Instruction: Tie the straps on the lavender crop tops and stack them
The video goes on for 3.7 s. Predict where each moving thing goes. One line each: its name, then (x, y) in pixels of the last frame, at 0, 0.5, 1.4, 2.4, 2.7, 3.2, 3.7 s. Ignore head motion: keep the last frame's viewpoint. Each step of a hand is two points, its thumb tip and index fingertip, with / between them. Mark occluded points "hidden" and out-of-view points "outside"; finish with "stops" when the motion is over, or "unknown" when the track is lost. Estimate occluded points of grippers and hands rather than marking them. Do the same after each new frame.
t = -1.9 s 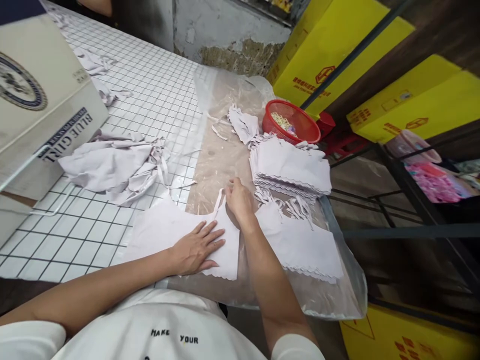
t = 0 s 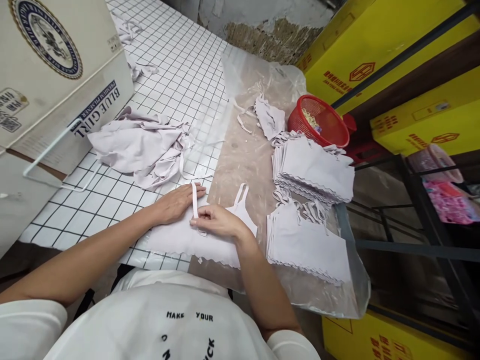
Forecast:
lavender crop top: (199, 238) (197, 237) (201, 237) (201, 239) (201, 234) (202, 236) (252, 239)
left hand: (194, 205)/(207, 195) (192, 199)/(208, 194) (196, 215)/(192, 216) (197, 212)/(192, 210) (168, 217)/(158, 209) (163, 237)/(142, 243) (233, 182)/(205, 193)
right hand: (186, 223)/(200, 228) (216, 246)/(207, 247) (200, 209)/(200, 211) (196, 207)/(195, 206) (244, 231)/(244, 230) (246, 257)/(250, 261) (331, 248)/(327, 252)

